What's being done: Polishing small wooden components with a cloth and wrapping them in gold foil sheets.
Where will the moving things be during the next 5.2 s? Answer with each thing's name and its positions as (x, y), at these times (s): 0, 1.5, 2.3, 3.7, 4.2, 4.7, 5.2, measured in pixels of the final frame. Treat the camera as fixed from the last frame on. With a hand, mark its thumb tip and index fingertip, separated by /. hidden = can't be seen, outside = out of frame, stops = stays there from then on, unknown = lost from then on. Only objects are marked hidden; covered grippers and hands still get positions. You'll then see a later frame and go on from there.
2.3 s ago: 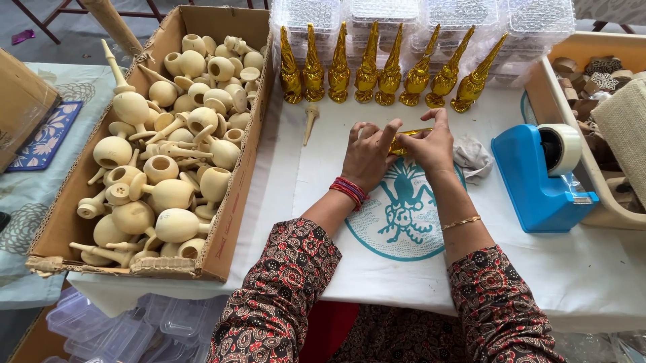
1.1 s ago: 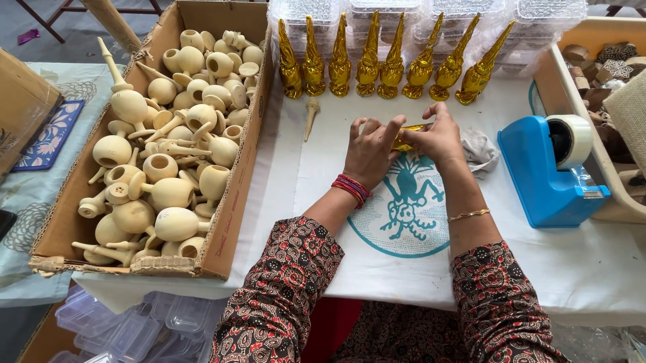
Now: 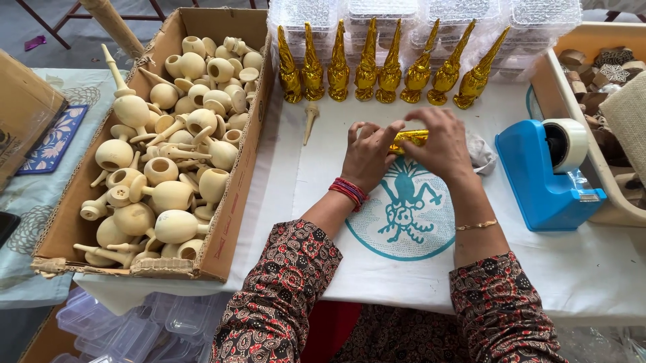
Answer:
wooden pot wrapped in gold foil: (407, 140) (394, 142) (388, 136) (396, 127) (403, 137) (394, 133) (399, 136)
left hand: (395, 154)/(401, 122) (394, 149)/(400, 125) (397, 155)/(397, 152) (400, 147)/(405, 139) (408, 163)/(411, 155) (399, 150)/(404, 139) (408, 160)/(415, 151)
right hand: (402, 142)/(417, 123) (405, 144)/(399, 116) (386, 156)/(391, 120) (380, 150)/(422, 87) (399, 165)/(420, 86) (374, 158)/(413, 98) (389, 163)/(411, 91)

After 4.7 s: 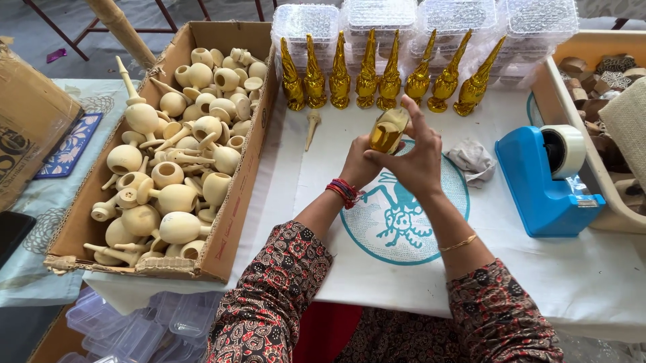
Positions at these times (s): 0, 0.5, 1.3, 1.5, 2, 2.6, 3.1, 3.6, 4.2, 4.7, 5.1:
wooden pot wrapped in gold foil: (388, 133) (393, 136) (387, 134) (391, 136) (393, 145) (386, 150) (386, 155) stops
left hand: (394, 149)/(399, 139) (403, 159)/(411, 150) (398, 154)/(402, 145) (398, 157)/(400, 153) (399, 171)/(396, 151) (367, 151)/(374, 127) (380, 145)/(383, 138) (390, 148)/(388, 144) (388, 142)/(391, 138) (382, 139)/(386, 134) (387, 141)/(387, 134)
right hand: (368, 158)/(404, 97) (381, 162)/(402, 91) (377, 158)/(411, 94) (384, 160)/(406, 94) (391, 170)/(400, 102) (388, 173)/(388, 122) (400, 148)/(396, 137) (398, 143)/(398, 140) (390, 148)/(393, 140) (394, 145)/(395, 143) (394, 145)/(394, 135)

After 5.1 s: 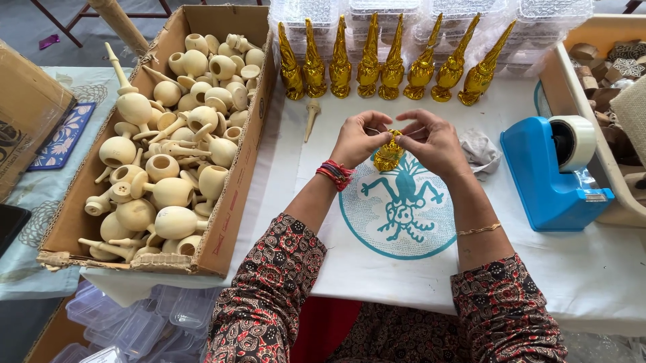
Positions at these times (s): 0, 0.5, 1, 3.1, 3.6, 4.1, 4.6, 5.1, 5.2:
wooden pot wrapped in gold foil: (389, 152) (385, 154) (387, 149) (420, 127) stops
pointed wooden lid: (311, 119) (311, 119) (311, 119) (335, 116) (339, 117) (341, 112) (391, 129) (372, 120) (372, 119)
gold and silver foil sheet: hidden hidden hidden hidden hidden hidden (418, 171) (408, 146) (417, 141)
gold and silver foil sheet: hidden hidden hidden hidden hidden hidden (409, 166) (394, 142) (394, 136)
left hand: (390, 134)/(391, 127) (393, 135)/(390, 131) (374, 115)/(375, 114) (343, 123)/(342, 119) (344, 125)/(344, 120) (360, 118)/(358, 120) (408, 146)/(411, 136) (395, 140)/(397, 133) (392, 134)/(395, 133)
right hand: (398, 138)/(398, 128) (393, 148)/(392, 135) (388, 156)/(392, 136) unknown

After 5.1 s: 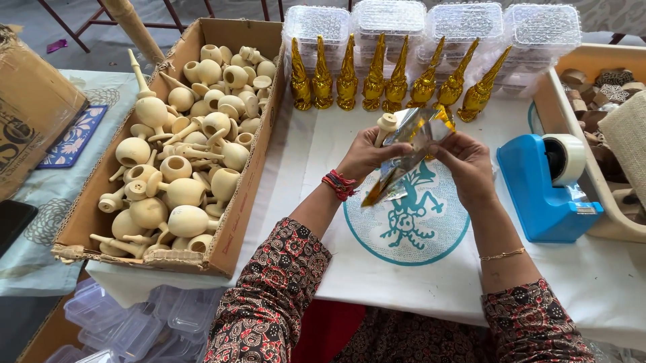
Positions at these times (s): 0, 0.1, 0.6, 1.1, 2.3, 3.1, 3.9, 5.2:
pointed wooden lid: (384, 129) (383, 128) (375, 125) (324, 106) (406, 141) (289, 96) (360, 110) (431, 206)
gold and silver foil sheet: (414, 156) (423, 151) (425, 157) (444, 180) (421, 181) (409, 199) (424, 200) (451, 202)
gold and silver foil sheet: (402, 151) (401, 146) (396, 152) (361, 120) (411, 171) (332, 118) (399, 139) (509, 107)
left hand: (403, 149)/(404, 143) (399, 144)/(402, 143) (390, 133)/(394, 132) (342, 106)/(346, 107) (420, 155)/(424, 146) (306, 99)/(304, 101) (364, 129)/(365, 100) (430, 204)/(434, 191)
right hand: (435, 150)/(438, 132) (442, 143)/(441, 137) (457, 135)/(451, 129) (451, 145)/(453, 138) (442, 136)/(437, 137) (412, 151)/(431, 140) (413, 166)/(440, 117) (540, 112)/(549, 109)

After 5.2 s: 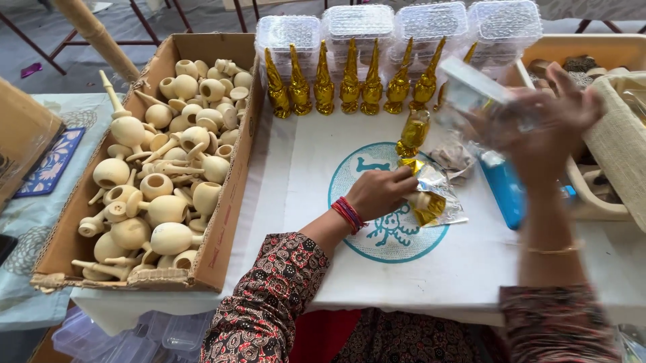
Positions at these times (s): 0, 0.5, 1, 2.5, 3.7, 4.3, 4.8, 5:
pointed wooden lid: (414, 199) (417, 204) (384, 159) (347, 152) (378, 169) stops
gold and silver foil sheet: (432, 194) (433, 194) (424, 175) (350, 176) (349, 155) (351, 153) (360, 155) (360, 151)
left hand: (413, 197)/(415, 184) (413, 204)/(414, 189) (395, 173)/(395, 166) (339, 155)/(340, 148) (365, 171)/(365, 170) (349, 188)/(352, 182) (357, 193)/(366, 163) (362, 185)/(361, 179)

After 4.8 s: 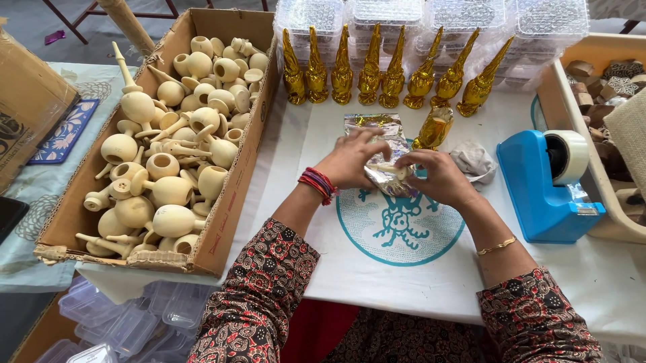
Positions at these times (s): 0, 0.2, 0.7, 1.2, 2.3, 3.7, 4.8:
left hand: (373, 190)/(385, 160) (379, 182)/(379, 176) (388, 207)/(392, 186) (391, 189)/(394, 186) (393, 165)/(395, 150) (389, 159)/(381, 160) (384, 179)/(386, 166)
right hand: (405, 182)/(396, 167) (406, 182)/(398, 166) (409, 179)/(398, 169) (410, 179)/(400, 170) (407, 165)/(403, 155) (393, 185)/(393, 171) (392, 176)/(389, 165)

